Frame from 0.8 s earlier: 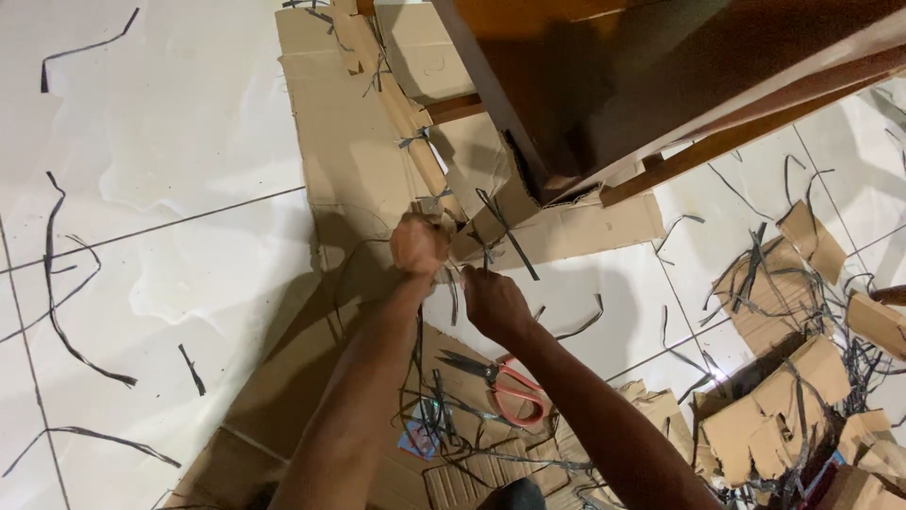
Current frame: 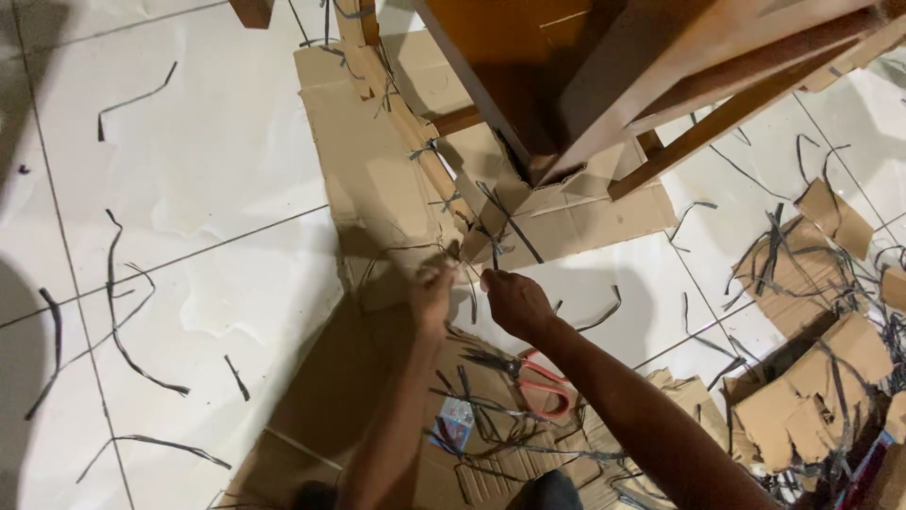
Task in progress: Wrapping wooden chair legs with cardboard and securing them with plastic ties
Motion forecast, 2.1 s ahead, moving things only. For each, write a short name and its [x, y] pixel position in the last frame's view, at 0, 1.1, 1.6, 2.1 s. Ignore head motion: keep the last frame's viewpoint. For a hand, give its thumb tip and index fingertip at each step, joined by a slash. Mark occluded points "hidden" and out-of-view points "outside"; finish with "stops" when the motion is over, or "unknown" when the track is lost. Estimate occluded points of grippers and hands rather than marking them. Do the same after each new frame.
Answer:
left hand: [455, 262]/[447, 277] [477, 289]/[480, 287] [465, 303]/[472, 295] [453, 294]/[459, 288]
right hand: [494, 290]/[495, 292] [471, 278]/[470, 276] [473, 274]/[470, 273] [465, 277]/[470, 279]

